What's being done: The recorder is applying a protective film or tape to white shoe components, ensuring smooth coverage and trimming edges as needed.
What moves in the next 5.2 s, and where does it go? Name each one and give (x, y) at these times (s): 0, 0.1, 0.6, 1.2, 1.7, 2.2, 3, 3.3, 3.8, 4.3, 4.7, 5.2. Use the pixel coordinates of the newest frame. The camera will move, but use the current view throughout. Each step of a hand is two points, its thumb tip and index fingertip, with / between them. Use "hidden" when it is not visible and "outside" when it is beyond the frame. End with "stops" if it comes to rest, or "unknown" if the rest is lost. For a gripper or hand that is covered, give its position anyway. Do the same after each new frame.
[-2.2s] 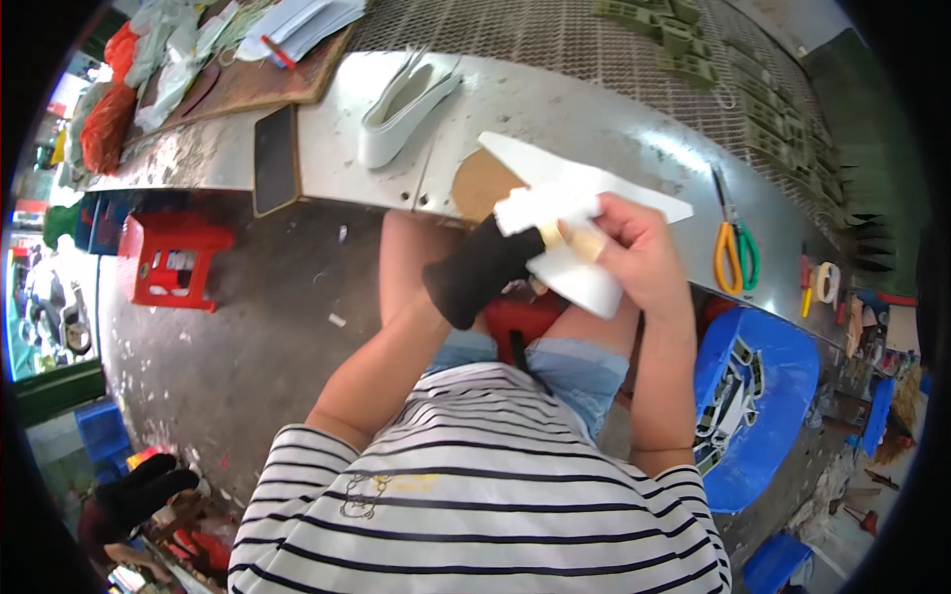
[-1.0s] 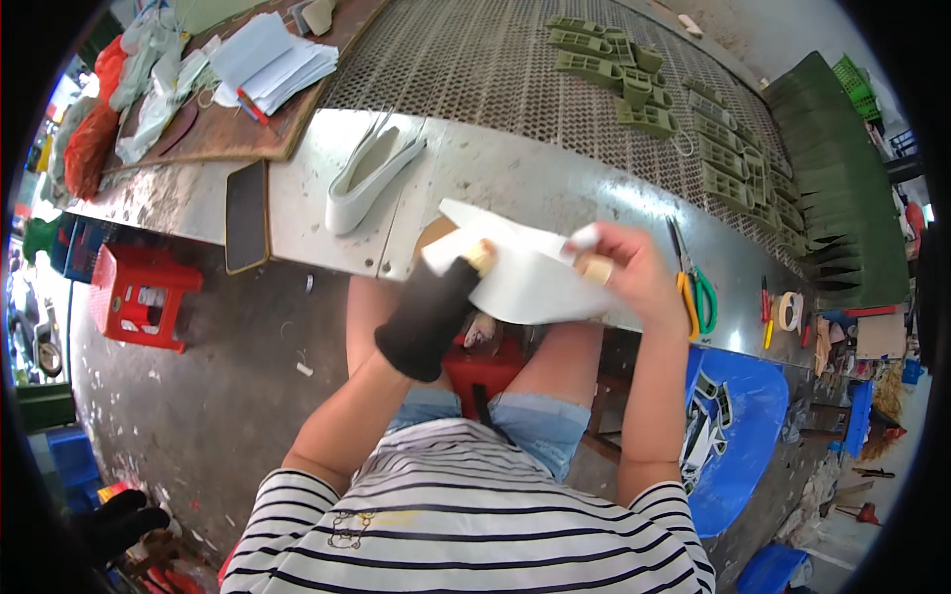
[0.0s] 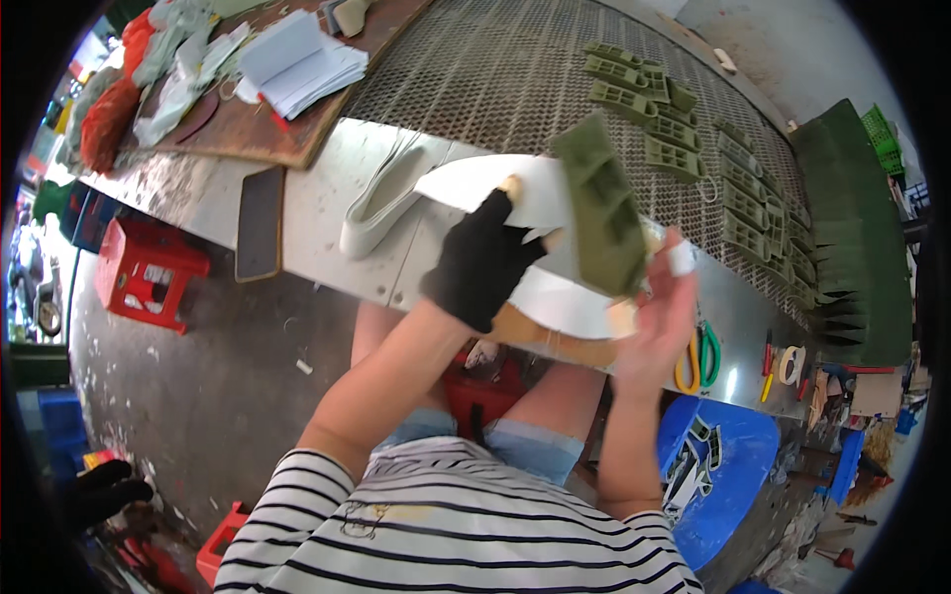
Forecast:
white curved covering strip: (513, 190) (562, 210) (512, 304) (512, 351) (519, 369) (495, 302) (496, 305) (498, 311) (537, 312) (567, 317) (544, 300) (488, 297)
green plastic wedge heel: (602, 205) (509, 274) (685, 390) (697, 349) (694, 455) (670, 430) (551, 496) (565, 467) (578, 399) (576, 407) (588, 355) (541, 366)
left hand: (537, 223)/(527, 198) (493, 217)/(535, 209) (497, 315)/(507, 288) (488, 363)/(499, 315) (469, 339)/(529, 318) (503, 321)/(517, 300) (504, 332)/(540, 317) (506, 334)/(539, 318) (490, 343)/(499, 327) (504, 386)/(527, 330) (508, 452)/(512, 258) (519, 360)/(529, 270)
right hand: (626, 289)/(667, 235) (525, 359)/(593, 289) (652, 404)/(682, 342) (703, 360)/(680, 312) (685, 426)/(671, 378) (682, 423)/(685, 360) (567, 421)/(597, 399) (590, 413)/(612, 378) (592, 379)/(621, 347) (602, 369)/(627, 336) (572, 345)/(609, 314) (563, 356)/(586, 315)

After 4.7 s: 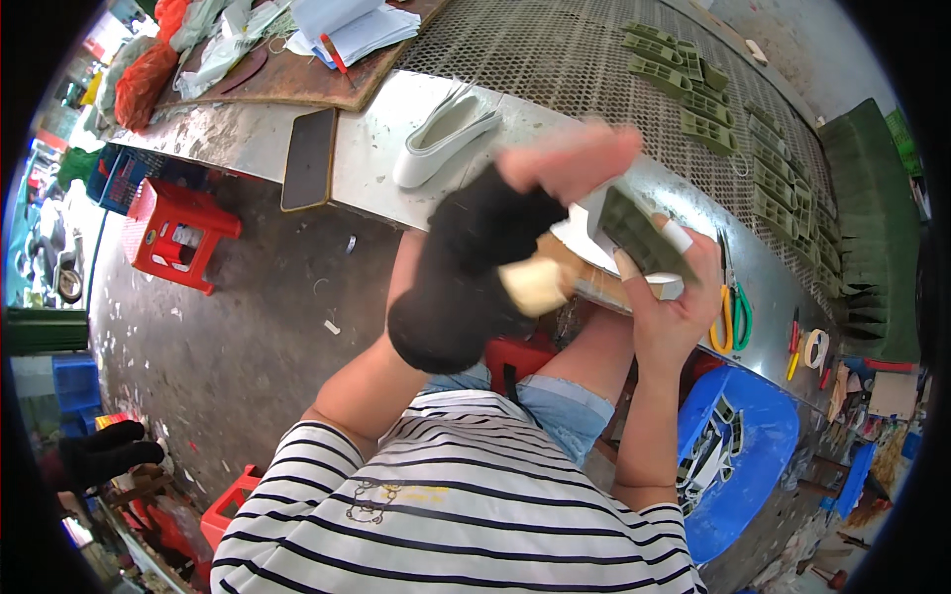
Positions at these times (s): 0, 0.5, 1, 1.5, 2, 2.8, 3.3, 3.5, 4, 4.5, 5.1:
white curved covering strip: (597, 211) (548, 196) (563, 190) (585, 176) (585, 169) (588, 164) (605, 211) (565, 259) (585, 300) (578, 281) (552, 338)
green plastic wedge heel: (645, 238) (601, 234) (563, 232) (599, 245) (613, 249) (605, 225) (603, 208) (602, 202) (590, 239) (574, 227) (594, 258)
left hand: (587, 284)/(587, 110) (579, 246)/(585, 175) (562, 226)/(563, 152) (571, 233)/(524, 141) (582, 239)/(528, 140) (578, 219)/(527, 136) (603, 255)/(609, 196) (550, 199)/(591, 204) (570, 256)/(625, 269) (558, 234)/(611, 270) (560, 234)/(616, 267)
right hand: (622, 259)/(657, 225) (613, 269)/(637, 219) (624, 291)/(621, 260) (672, 270)/(681, 253) (730, 318)/(690, 267) (722, 325)/(667, 221) (612, 249)/(656, 191) (650, 245)/(685, 199) (658, 211)/(638, 206) (639, 220)/(639, 208) (664, 217)/(648, 213)

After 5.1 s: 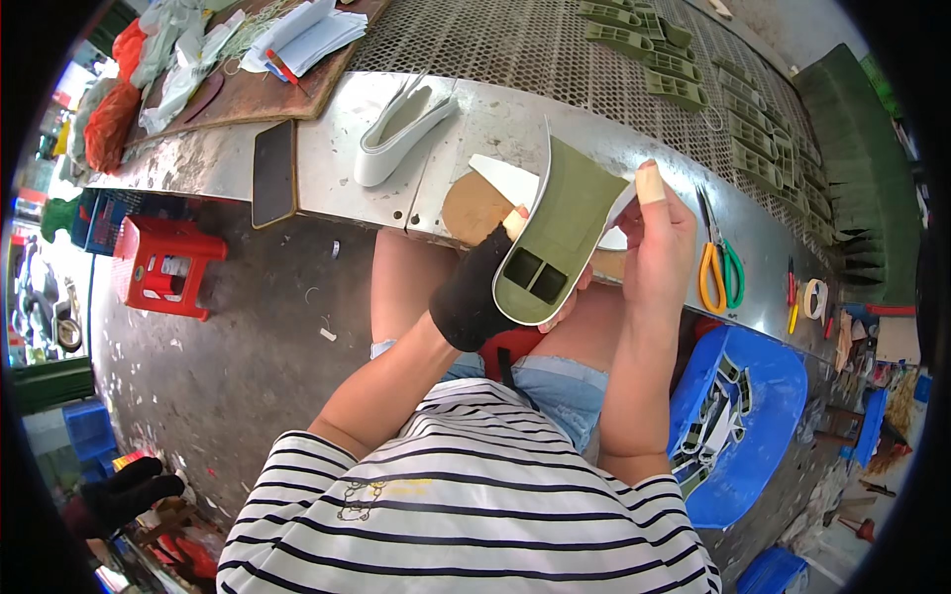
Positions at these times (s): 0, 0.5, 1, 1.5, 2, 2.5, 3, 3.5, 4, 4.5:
white curved covering strip: (528, 318) (514, 303) (505, 260) (498, 249) (513, 213) (508, 192) (517, 184) (549, 214) (553, 249) (508, 274)
green plastic wedge heel: (562, 230) (562, 220) (552, 182) (542, 174) (547, 164) (533, 154) (543, 147) (588, 198) (583, 276) (559, 229)
left hand: (522, 211)/(586, 237) (492, 195)/(557, 210) (521, 205)/(533, 185) (496, 182)/(540, 174) (482, 167)/(534, 156) (473, 165)/(529, 150) (482, 183)/(526, 168) (514, 218)/(530, 197) (532, 236)/(560, 229) (494, 204)/(537, 206)
right hand: (631, 179)/(614, 177) (599, 200)/(596, 183) (559, 225)/(567, 169) (556, 231)/(569, 162) (554, 224)/(575, 161) (535, 230)/(562, 158) (548, 214)/(556, 166) (555, 212)/(612, 138) (593, 180)/(596, 172) (583, 221)/(624, 146)

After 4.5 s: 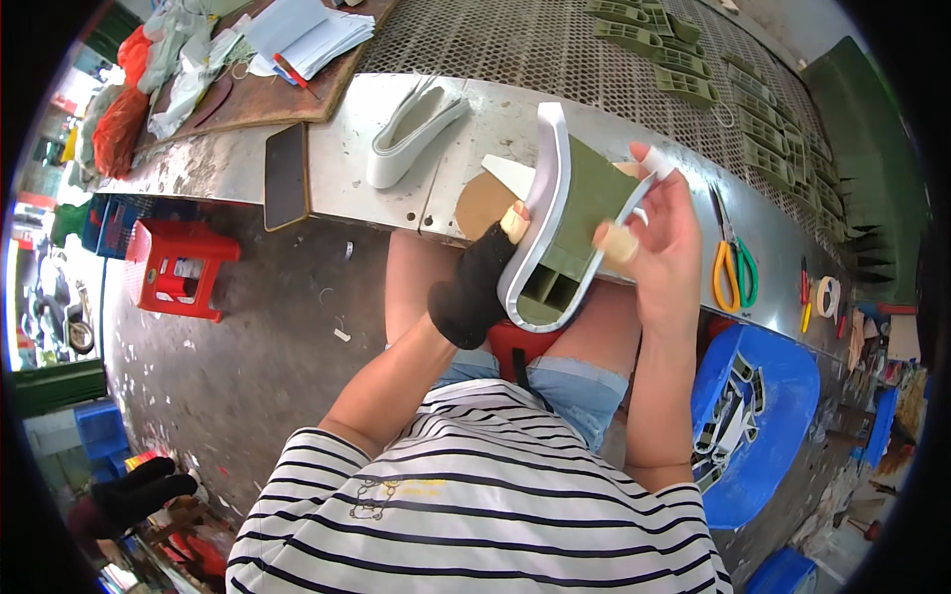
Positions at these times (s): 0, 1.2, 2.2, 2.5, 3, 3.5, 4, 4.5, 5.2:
white curved covering strip: (523, 275) (497, 124) (522, 65) (562, 60) (567, 57) (560, 102) (603, 240) (592, 276) (587, 230)
green plastic wedge heel: (574, 230) (519, 102) (539, 163) (570, 144) (586, 137) (552, 196) (573, 246) (550, 276) (558, 255)
left hand: (509, 205)/(552, 206) (556, 187)/(519, 134) (487, 133)/(560, 137) (525, 171)/(552, 213) (546, 211)/(556, 199) (514, 125)/(551, 128) (583, 225)/(600, 168) (573, 255)/(600, 201) (563, 182)/(586, 163)
right hand: (598, 222)/(637, 146) (563, 221)/(570, 207) (567, 228)/(550, 253) (593, 217)/(582, 236) (599, 212)/(585, 235) (623, 230)/(607, 241) (621, 224)/(616, 170) (623, 224)/(600, 228) (587, 214)/(596, 180)

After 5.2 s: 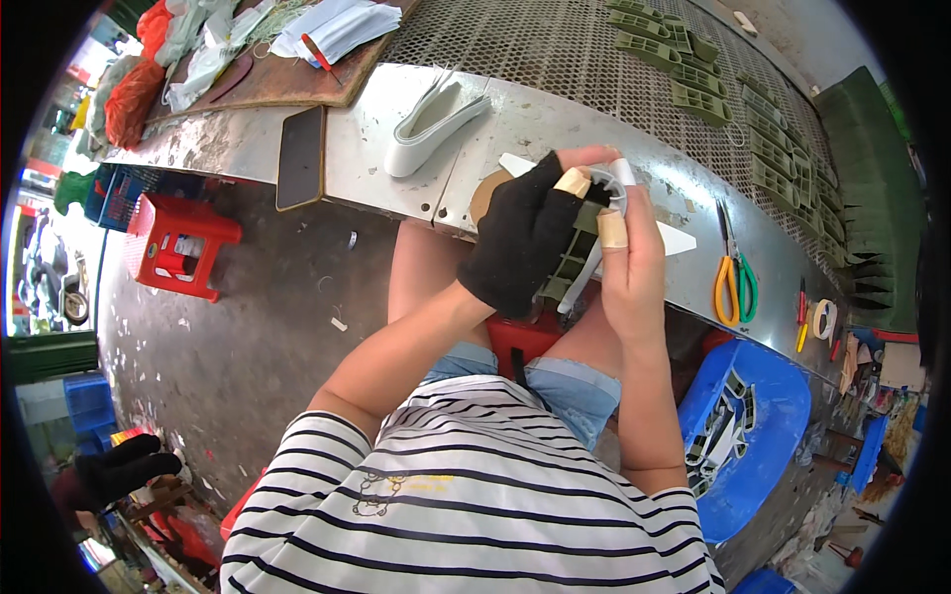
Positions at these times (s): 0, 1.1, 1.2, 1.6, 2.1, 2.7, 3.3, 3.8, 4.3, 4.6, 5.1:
white curved covering strip: (602, 230) (582, 278) (579, 284) (593, 326) hidden hidden hidden hidden hidden hidden hidden
green plastic wedge heel: (572, 252) (614, 258) (612, 266) (616, 292) hidden hidden hidden hidden hidden hidden hidden
white curved covering strip: (673, 239) (673, 239) (673, 239) (673, 239) (673, 239) (568, 195) (587, 204) (812, 237) (578, 149) (536, 123) (602, 97)
green plastic wedge heel: (700, 104) (700, 104) (700, 104) (700, 104) (700, 104) (700, 104) (700, 104) (700, 104) (700, 104) (697, 107) (624, 175)
left hand: (583, 181)/(605, 165) (572, 209)/(580, 196) (566, 205)/(573, 198) (574, 211)/(578, 225) (535, 248)/(543, 248) (530, 266)/(536, 264) (578, 287)/(594, 251) (605, 260)/(614, 227) (541, 164)/(549, 148) (464, 124)/(502, 133) (587, 135)/(597, 135)
right hand: (603, 215)/(613, 183) (656, 229)/(653, 216) (651, 232)/(646, 217) (656, 248)/(642, 243) (755, 343)/(766, 329) (603, 224)/(605, 219) (621, 210)/(623, 213) (831, 229)/(831, 224) (722, 131)/(732, 114) (720, 118)/(718, 98) (606, 232)/(665, 177)

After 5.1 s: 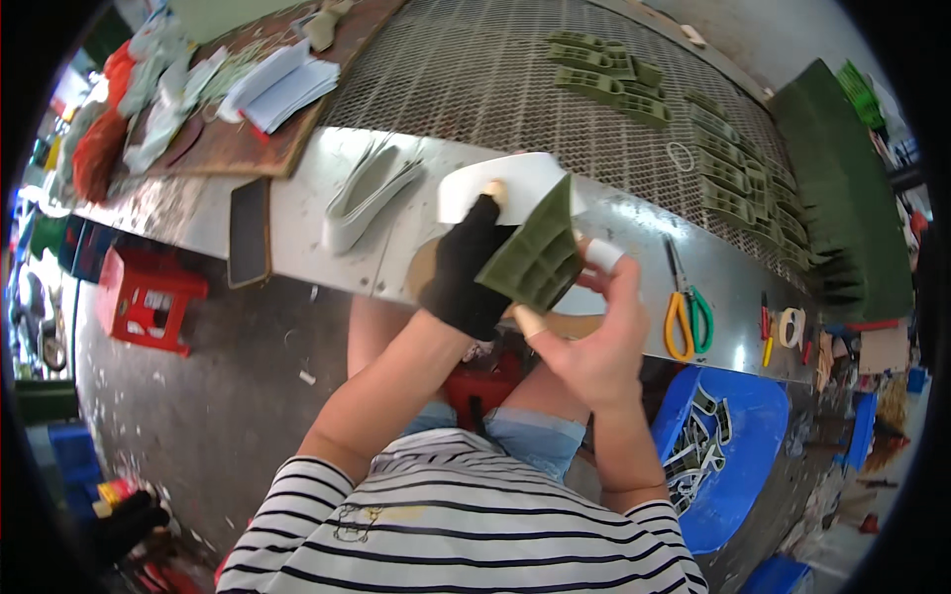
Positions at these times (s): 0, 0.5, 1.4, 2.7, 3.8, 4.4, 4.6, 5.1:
white curved covering strip: (502, 184) (457, 302) (406, 318) (418, 328) (470, 272) (443, 262) (433, 265) (463, 266)
green plastic wedge heel: (538, 252) (624, 320) (537, 402) (529, 316) (492, 315) (513, 297) (511, 300) (532, 300)
left hand: (503, 209)/(519, 201) (444, 274)/(500, 258) (462, 303)/(509, 283) (516, 378)/(504, 250) (474, 309)/(452, 216) (496, 321)/(411, 210) (500, 326)/(426, 209) (511, 318)/(439, 214)
right hand: (525, 312)/(583, 248) (594, 348)/(605, 280) (530, 381)/(558, 360) (553, 328)/(569, 303) (578, 285)/(549, 261) (580, 339)/(589, 304) (613, 358)/(598, 308) (611, 328)/(610, 277)

